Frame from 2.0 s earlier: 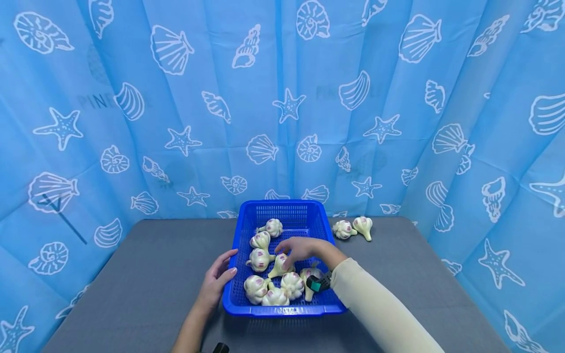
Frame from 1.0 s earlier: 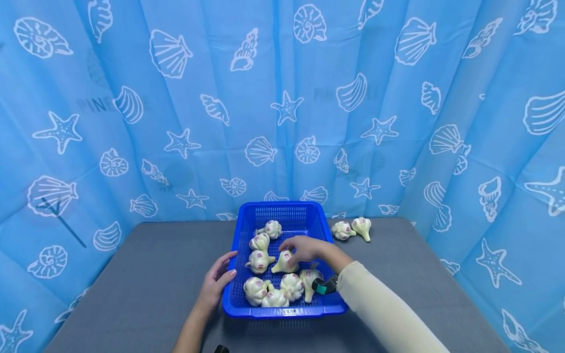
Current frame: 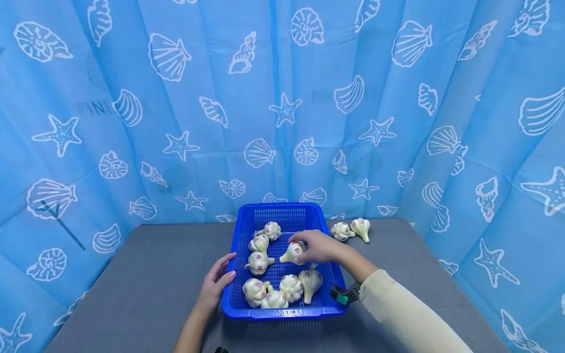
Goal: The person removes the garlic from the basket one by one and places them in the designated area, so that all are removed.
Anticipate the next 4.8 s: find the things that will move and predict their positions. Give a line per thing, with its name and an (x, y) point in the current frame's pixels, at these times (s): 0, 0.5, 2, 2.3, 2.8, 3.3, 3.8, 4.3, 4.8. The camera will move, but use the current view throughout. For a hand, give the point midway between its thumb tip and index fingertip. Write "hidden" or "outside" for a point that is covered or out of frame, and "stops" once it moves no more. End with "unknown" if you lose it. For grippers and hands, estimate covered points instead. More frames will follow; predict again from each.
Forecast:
white garlic bulb: (296, 252) (303, 238) (344, 229) (352, 233) (364, 241) (376, 246) (386, 245) (386, 242) (389, 239)
right hand: (296, 252) (306, 239) (349, 228) (357, 233) (369, 240) (382, 245) (392, 245) (394, 243) (399, 240)

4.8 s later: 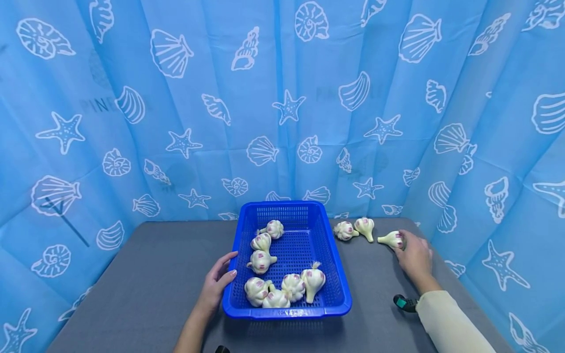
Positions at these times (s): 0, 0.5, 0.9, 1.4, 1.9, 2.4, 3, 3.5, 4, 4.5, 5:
white garlic bulb: (394, 239) (395, 238) (395, 238) (391, 234) (387, 230) stops
right hand: (404, 240) (407, 240) (406, 240) (402, 240) (398, 240) (397, 234) (386, 213) (363, 197) (342, 195) (322, 198) (303, 208)

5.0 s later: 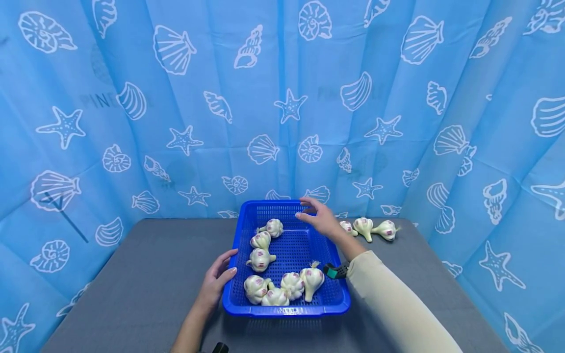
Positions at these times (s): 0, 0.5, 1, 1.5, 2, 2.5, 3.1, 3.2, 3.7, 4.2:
right hand: (304, 207) (290, 218) (281, 231) (272, 239) (264, 249) (262, 258) (261, 259) (261, 260) (260, 260) (267, 252)

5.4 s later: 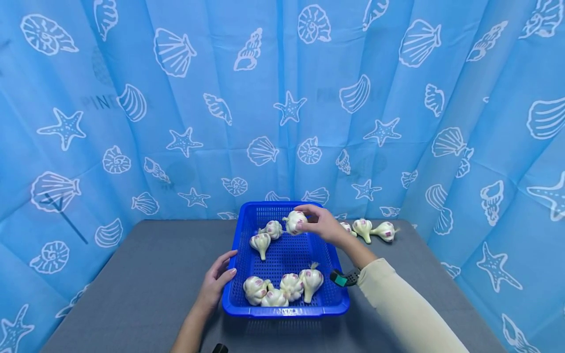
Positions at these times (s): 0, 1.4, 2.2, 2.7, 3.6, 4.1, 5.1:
white garlic bulb: (296, 223) (348, 235) (348, 248) stops
right hand: (301, 218) (354, 228) (355, 242) (353, 243) (354, 244) (355, 240) (337, 203)

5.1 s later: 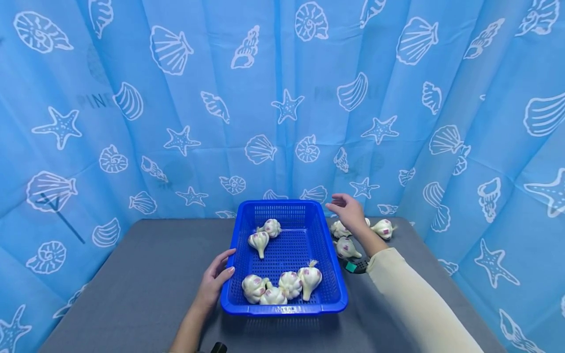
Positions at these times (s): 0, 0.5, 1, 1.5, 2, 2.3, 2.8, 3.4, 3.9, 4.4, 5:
white garlic bulb: (260, 241) (260, 241) (260, 241) (260, 241) (260, 241) (257, 242) (255, 249) (257, 249) (263, 237) (270, 229) (288, 213)
right hand: (335, 201) (313, 202) (293, 211) (275, 222) (265, 232) (262, 240) (261, 248) (261, 245) (265, 235) (273, 225) (292, 211)

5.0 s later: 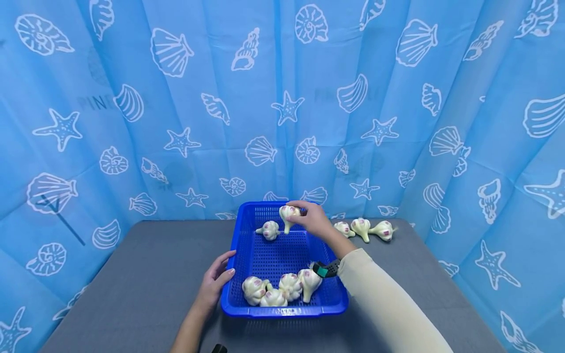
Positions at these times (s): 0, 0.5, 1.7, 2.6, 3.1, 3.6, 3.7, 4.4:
white garlic bulb: (289, 215) (311, 208) (359, 225) (375, 239) (374, 247) (373, 248) stops
right hand: (292, 212) (314, 204) (363, 219) (381, 237) (382, 245) (382, 246) (382, 246) (379, 229)

